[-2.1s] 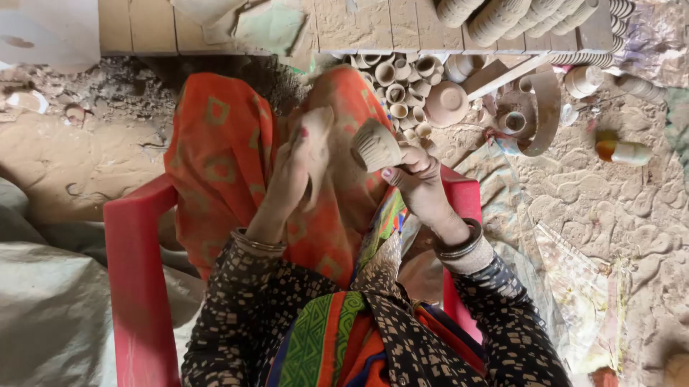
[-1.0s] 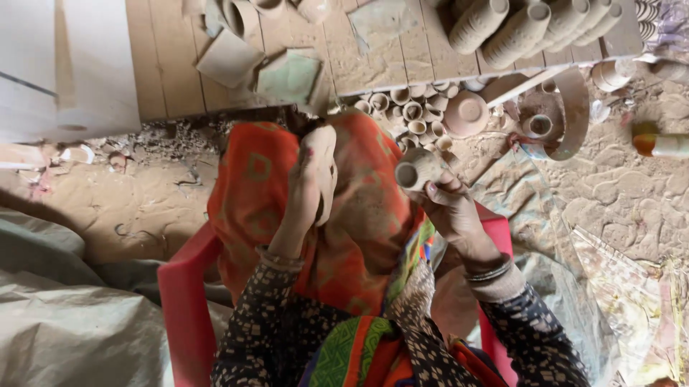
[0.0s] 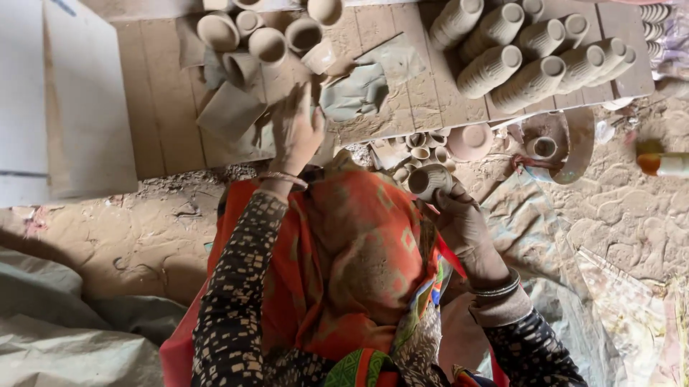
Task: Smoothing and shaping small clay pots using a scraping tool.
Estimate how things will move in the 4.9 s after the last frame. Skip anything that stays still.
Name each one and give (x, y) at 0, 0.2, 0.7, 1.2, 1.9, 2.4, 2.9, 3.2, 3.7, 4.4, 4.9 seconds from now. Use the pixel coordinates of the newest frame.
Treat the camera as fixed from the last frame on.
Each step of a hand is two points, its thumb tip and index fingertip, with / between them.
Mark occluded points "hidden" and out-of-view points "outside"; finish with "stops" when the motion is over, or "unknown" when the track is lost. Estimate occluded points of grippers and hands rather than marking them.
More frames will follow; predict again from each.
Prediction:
small ribbed clay pot: (430, 182) (431, 176) (433, 173) (421, 184) (430, 173) (434, 166) (414, 182) (413, 181) (414, 180) (414, 178) (410, 182)
flat square sandpaper piece: (230, 112) (230, 112) (230, 112) (217, 104) (385, 176) (412, 183) (378, 153) (354, 173) (399, 176) (384, 201) (351, 154)
left hand: (317, 107)/(306, 80) (375, 63)/(374, 35) (383, 27)/(384, 19) (247, 122)/(225, 97) (392, 220)/(394, 185) (439, 221)/(435, 182) (407, 169)/(391, 130) (385, 196)/(378, 155) (436, 213)/(432, 169) (393, 169)/(375, 132) (391, 185)/(383, 152)
right hand: (442, 193)/(439, 183) (442, 188)/(446, 183) (441, 187)/(436, 175) (435, 193)/(430, 183) (433, 197)/(431, 186) (430, 196)/(430, 183) (416, 206)/(414, 197) (426, 205)/(426, 199) (416, 212)/(421, 205) (416, 199)/(417, 195) (409, 206)/(410, 201)

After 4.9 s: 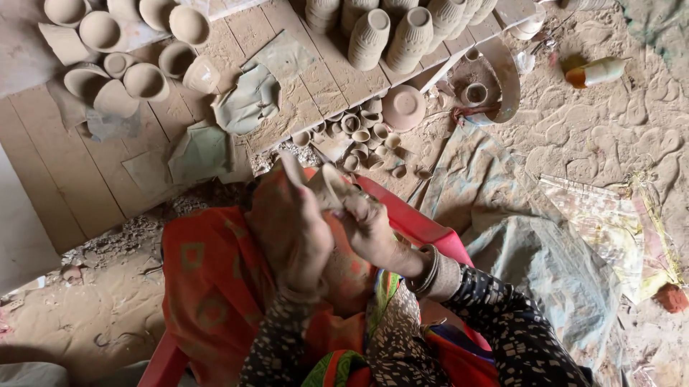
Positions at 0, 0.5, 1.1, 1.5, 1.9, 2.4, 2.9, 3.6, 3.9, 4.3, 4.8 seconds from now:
small ribbed clay pot: (329, 188) (339, 198) (342, 194) (332, 211) (335, 200) (339, 185) (333, 200) (332, 196) (337, 190) stops
flat square sandpaper piece: (294, 175) (301, 177) (306, 205) (297, 185) (301, 182) (329, 214) (304, 202) (311, 215) (304, 208) (306, 207) (309, 192)
left hand: (314, 195)/(305, 167) (286, 193)/(291, 176) (322, 234)/(305, 201) (322, 204)/(296, 165) (324, 195)/(299, 160) (322, 205)/(298, 170) (290, 188)/(283, 154) (303, 216)/(308, 194) (297, 221)/(298, 194) (332, 226)/(303, 191) (331, 209)/(300, 171)
right hand: (337, 209)/(334, 205) (357, 214)/(348, 205) (358, 216)/(351, 202) (336, 230)/(330, 220) (337, 225)/(330, 216) (345, 210)/(341, 203) (343, 217)/(338, 208) (354, 206)/(338, 191) (350, 212)/(341, 195) (348, 213)/(342, 203) (347, 216)/(340, 209)

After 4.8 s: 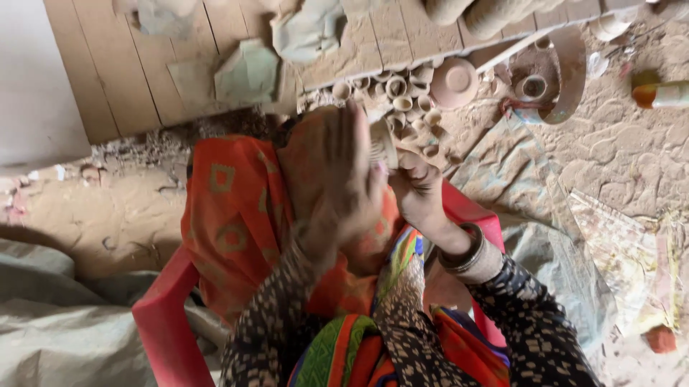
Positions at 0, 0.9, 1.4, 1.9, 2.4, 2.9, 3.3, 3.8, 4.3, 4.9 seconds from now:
small ribbed clay pot: (382, 145) (374, 148) (379, 147) (383, 147) (382, 139) (369, 154) (370, 167) (369, 161) (384, 190) (389, 185)
flat square sandpaper piece: (358, 134) (328, 147) (331, 151) (341, 171) (342, 142) (337, 158) (321, 187) (326, 198) (325, 195) (345, 177)
left hand: (377, 157)/(355, 108) (306, 153)/(320, 131) (327, 176)/(327, 136) (378, 188)/(371, 150) (368, 166)/(361, 131) (332, 167)/(340, 156) (345, 215)/(335, 173) (375, 214)/(366, 179) (308, 209)/(321, 175) (392, 207)/(381, 164)
right hand: (383, 172)/(379, 163) (395, 167)/(383, 145) (391, 174)/(385, 153) (389, 168)/(382, 154) (382, 167)/(378, 156) (382, 178)/(376, 164) (380, 194)/(373, 169) (381, 181)/(370, 178) (406, 165)/(387, 165) (408, 154)/(390, 168)

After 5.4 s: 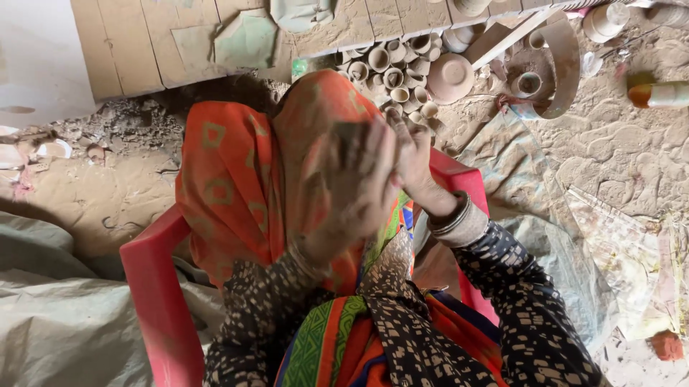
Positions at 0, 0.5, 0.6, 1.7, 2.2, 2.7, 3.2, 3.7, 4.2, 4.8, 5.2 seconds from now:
small ribbed clay pot: (381, 150) (381, 154) (382, 152) (380, 137) (353, 131) (350, 136) (346, 140) (342, 145) (349, 136) (346, 143) (345, 147)
flat square sandpaper piece: (353, 145) (307, 128) (317, 131) (314, 139) (310, 131) (338, 152) (342, 143) (304, 137) (301, 140) (323, 140) (289, 136)
left hand: (394, 168)/(382, 121) (302, 137)/(295, 90) (340, 170)/(313, 112) (316, 156)/(312, 133) (317, 158)/(310, 125) (356, 157)/(339, 111) (354, 162)/(343, 122) (302, 163)/(297, 140) (314, 172)/(301, 139) (354, 165)/(327, 121) (288, 153)/(289, 132)
right hand: (390, 117)/(381, 124) (398, 117)/(388, 126) (399, 115)/(389, 118) (402, 105)/(382, 107) (364, 157)/(359, 147) (352, 172)/(349, 166) (359, 167)/(354, 167) (363, 158)/(353, 141) (355, 164)/(351, 144) (361, 174)/(354, 166) (363, 159)/(353, 144)

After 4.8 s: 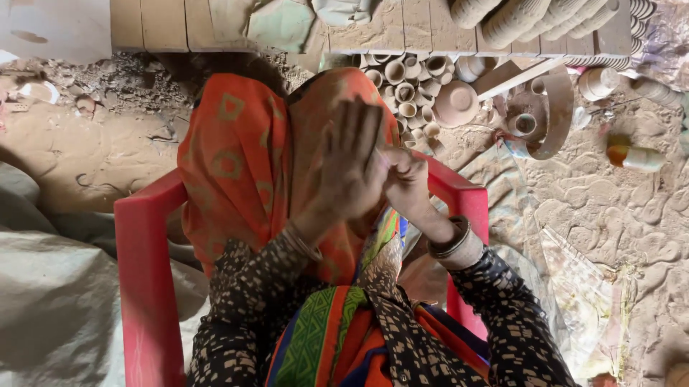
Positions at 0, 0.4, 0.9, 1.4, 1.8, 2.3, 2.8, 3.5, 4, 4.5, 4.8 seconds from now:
small ribbed clay pot: (376, 138) (374, 142) (371, 137) (357, 163) (357, 161) (372, 142) (378, 147) (364, 158) (372, 144) (377, 147) (363, 154)
flat square sandpaper piece: (358, 129) (313, 121) (324, 136) (328, 117) (332, 125) (325, 143) (331, 164) (320, 146) (332, 156) (330, 151) (353, 151)
left hand: (382, 160)/(368, 111) (309, 137)/(312, 118) (320, 163)/(322, 138) (343, 136)/(323, 90) (328, 132)/(336, 111) (351, 170)/(346, 120) (369, 180)/(363, 141) (316, 165)/(322, 124) (335, 177)/(334, 132) (368, 169)/(360, 124) (386, 176)/(382, 130)
right hand: (378, 173)/(375, 164) (389, 157)/(383, 141) (375, 165)/(372, 145) (360, 182)/(359, 169) (362, 179)/(362, 164) (369, 172)/(370, 157) (370, 172)/(367, 162) (369, 184)/(369, 171) (380, 168)/(376, 143) (380, 159)/(372, 142) (376, 170)/(375, 153)

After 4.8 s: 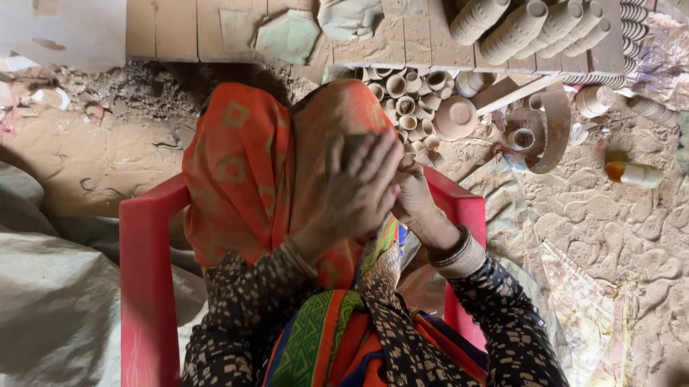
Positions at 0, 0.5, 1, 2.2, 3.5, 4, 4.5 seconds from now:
small ribbed clay pot: (367, 158) (343, 171) (359, 182) (420, 140) (399, 169) (393, 175) (384, 163)
flat square sandpaper piece: (357, 154) (342, 140) (355, 136) (337, 160) (375, 182) (366, 201) (366, 184)
left hand: (390, 179)/(385, 133) (312, 132)/(343, 117) (334, 141)/(356, 134) (319, 148)/(337, 124) (393, 205)/(404, 179) (375, 195)/(385, 182) (387, 192)/(397, 174)
right hand: (380, 174)/(379, 157) (366, 194)/(355, 179) (358, 199)/(365, 149) (451, 121)/(402, 127) (403, 156)/(390, 148) (405, 154)/(382, 155) (395, 142)/(379, 139)

